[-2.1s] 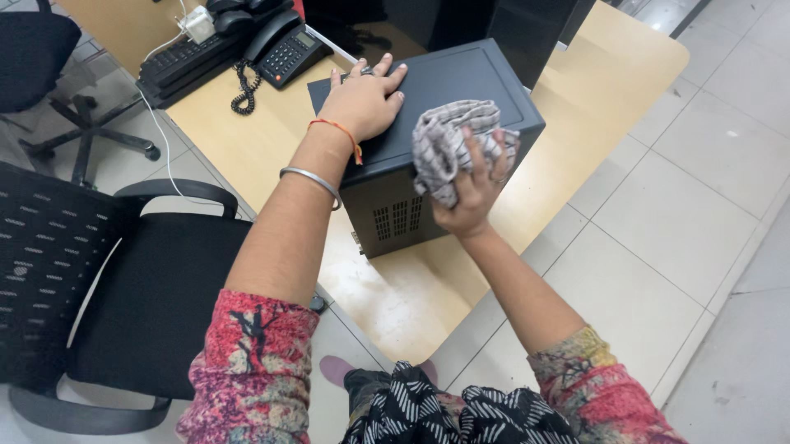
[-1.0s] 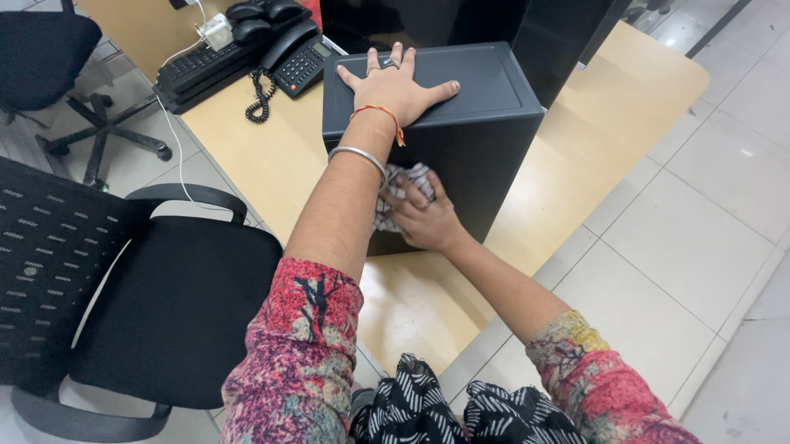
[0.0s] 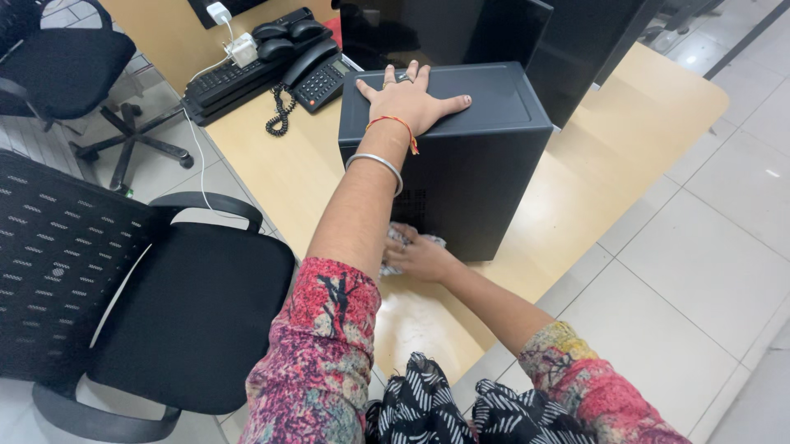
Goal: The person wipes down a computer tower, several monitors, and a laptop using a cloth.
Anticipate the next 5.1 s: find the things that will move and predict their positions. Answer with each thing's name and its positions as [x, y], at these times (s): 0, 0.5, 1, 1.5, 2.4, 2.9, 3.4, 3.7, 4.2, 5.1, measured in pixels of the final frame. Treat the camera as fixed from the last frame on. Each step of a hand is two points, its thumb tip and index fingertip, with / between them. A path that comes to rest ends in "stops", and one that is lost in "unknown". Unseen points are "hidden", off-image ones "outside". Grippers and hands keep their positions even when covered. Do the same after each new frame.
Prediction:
checkered cloth: [402, 247] [444, 185] [529, 216] [566, 155] [557, 227] [525, 249] [525, 250] [486, 286] [560, 147] [554, 171]
dark computer tower: [444, 158] [442, 162] [440, 170] [432, 175] [439, 173] [438, 166] [432, 167] [426, 165] [427, 157] [425, 154]
left hand: [468, 105]/[424, 67] [469, 115]/[425, 73] [469, 132]/[424, 81] [469, 115]/[442, 84] [558, 141]/[553, 129] [567, 140]/[561, 126] [545, 129]/[515, 103] [538, 131]/[515, 113] [544, 114]/[521, 107] [537, 110]/[520, 99]
right hand: [403, 269]/[385, 257] [451, 210]/[456, 202] [502, 226]/[519, 214] [529, 173]/[546, 168] [537, 231]/[547, 232] [539, 232]/[528, 220] [541, 225]/[527, 211] [500, 255]/[489, 249] [550, 179]/[552, 156] [545, 206]/[540, 185]

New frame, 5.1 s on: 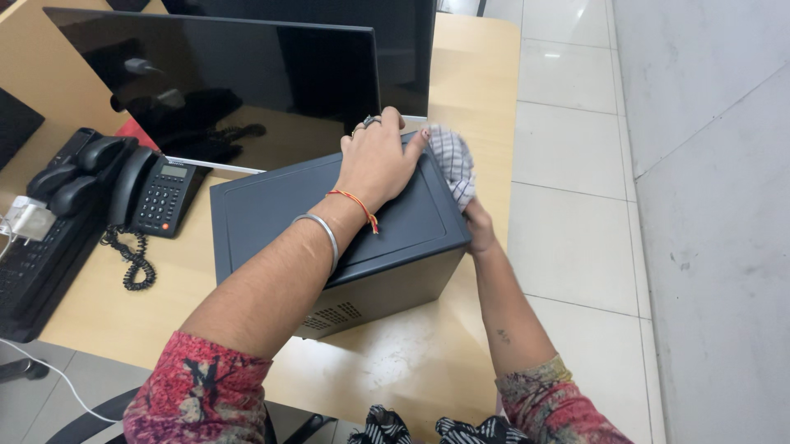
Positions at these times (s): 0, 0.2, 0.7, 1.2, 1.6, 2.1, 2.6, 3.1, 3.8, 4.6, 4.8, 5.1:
checkered cloth: [453, 164] [450, 145] [455, 153] [461, 162] [466, 262] [498, 233] [370, 153] [305, 190] [237, 182] [206, 194] [224, 273] [288, 325]
dark computer tower: [343, 231] [344, 231] [342, 234] [345, 234] [346, 232] [346, 235] [348, 250] [343, 263] [347, 256] [338, 258] stops
left hand: [424, 133]/[399, 128] [425, 134]/[400, 127] [423, 139]/[394, 137] [423, 133]/[379, 145] [414, 130]/[377, 147] [340, 169]/[310, 157] [298, 174]/[268, 158] [366, 222]/[343, 167] [252, 195]/[219, 161] [194, 219]/[188, 184] [232, 301]/[215, 265] [289, 329]/[268, 310]
right hand: [467, 199]/[449, 181] [446, 190]/[444, 168] [440, 244]/[428, 242] [471, 199]/[460, 173] [462, 265]/[454, 258] [448, 247]/[450, 243] [352, 183]/[385, 131] [349, 157]/[339, 127] [338, 195]/[358, 161] [322, 204]/[333, 162] stops

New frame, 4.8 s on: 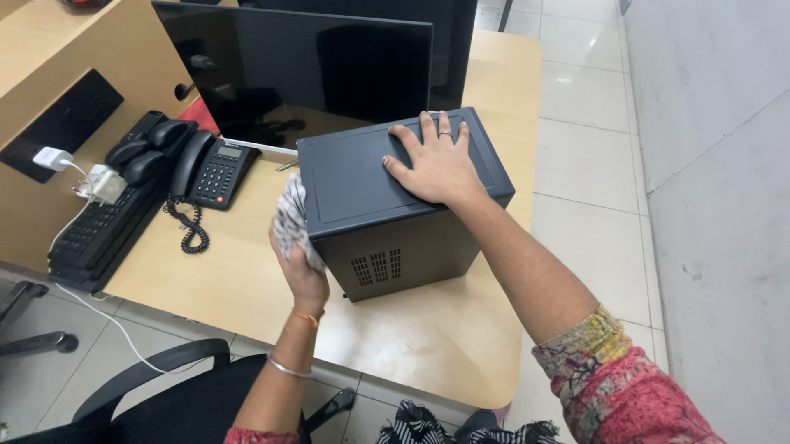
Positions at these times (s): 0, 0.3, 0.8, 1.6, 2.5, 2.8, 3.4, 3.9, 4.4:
checkered cloth: [294, 220] [333, 282] [328, 275] [297, 251] [395, 156] [441, 146] [366, 167] [378, 196] [417, 278]
dark computer tower: [401, 200] [400, 199] [400, 202] [403, 202] [410, 213] [402, 211] [407, 208] [411, 197] [398, 188]
left hand: [300, 243]/[285, 213] [335, 285]/[316, 268] [317, 252]/[334, 246] [269, 237]/[289, 226] [355, 121]/[347, 120] [314, 113]/[319, 120] [340, 121]/[324, 113] [371, 132]/[343, 118] [359, 118]/[343, 110]
right hand: [387, 159]/[395, 126] [386, 159]/[395, 125] [384, 158]/[393, 125] [386, 158]/[394, 124] [398, 171]/[404, 137] [434, 165]/[458, 132] [347, 202]/[353, 166] [362, 237]/[349, 207] [431, 301]/[416, 289]

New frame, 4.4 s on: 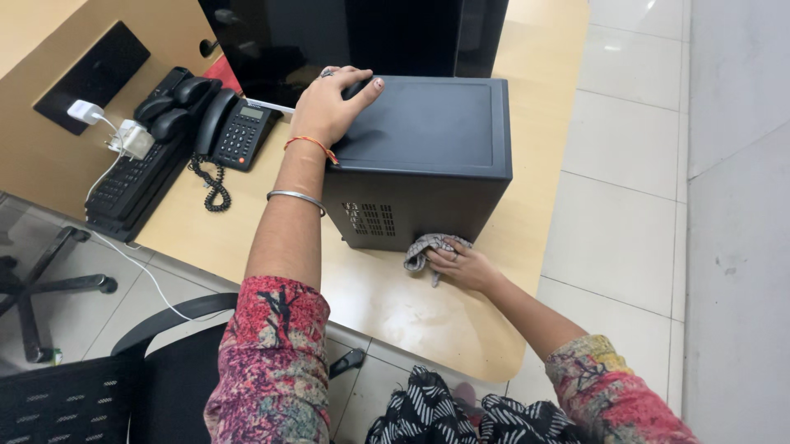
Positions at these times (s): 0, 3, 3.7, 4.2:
checkered cloth: [432, 252] [356, 159] [330, 167] [318, 176]
dark computer tower: [417, 160] hidden [369, 165] [373, 169]
right hand: [445, 276]/[430, 263] [333, 158]/[359, 149] [332, 193]/[324, 179] [314, 198]/[309, 191]

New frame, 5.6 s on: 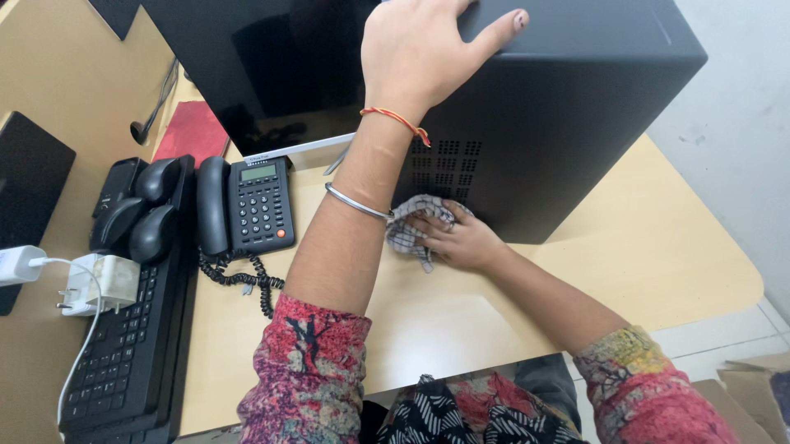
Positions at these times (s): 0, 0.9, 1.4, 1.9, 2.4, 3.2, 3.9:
checkered cloth: [420, 226] [429, 227] [618, 73] [416, 226] [515, 225] [438, 78] [628, 86]
dark computer tower: [537, 111] [539, 110] [517, 120] [543, 119] [543, 122] [524, 119] [511, 110]
left hand: [523, 19]/[472, 4] [494, 10]/[465, 19] [493, 9]/[465, 20] [491, 13]/[452, 30] [479, 18]/[449, 38] outside [671, 45]/outside
right hand: [434, 253]/[419, 232] [446, 247]/[443, 239] [534, 115]/[584, 63] [430, 256]/[413, 236] [524, 242]/[522, 233] [415, 91]/[445, 16] outside

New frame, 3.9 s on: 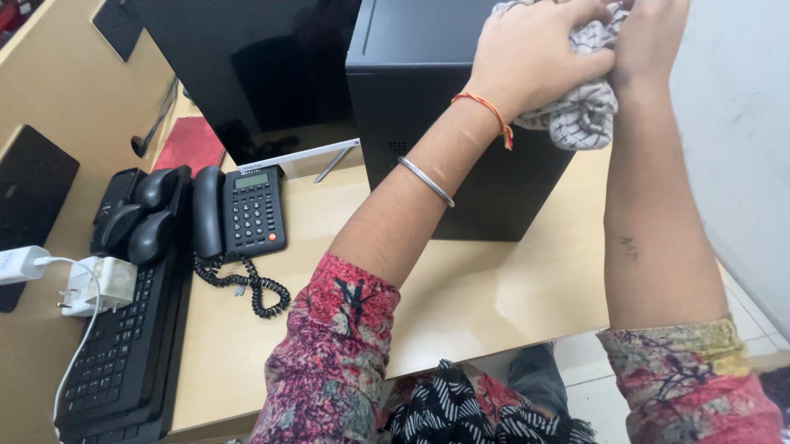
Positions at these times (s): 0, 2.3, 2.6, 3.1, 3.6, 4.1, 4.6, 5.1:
checkered cloth: [570, 92] hidden hidden [499, 45] [487, 45] [473, 44] [520, 104] [528, 131]
dark computer tower: [475, 117] [487, 139] [503, 149] [563, 157] [567, 141] [530, 133] [493, 153] hidden
right hand: outside [610, 64]/[612, 76] [630, 118]/[627, 123] [639, 208]/[678, 167] [591, 186]/[626, 175] [435, 129]/[476, 100] [437, 176]/[497, 104] [443, 212]/[476, 150]

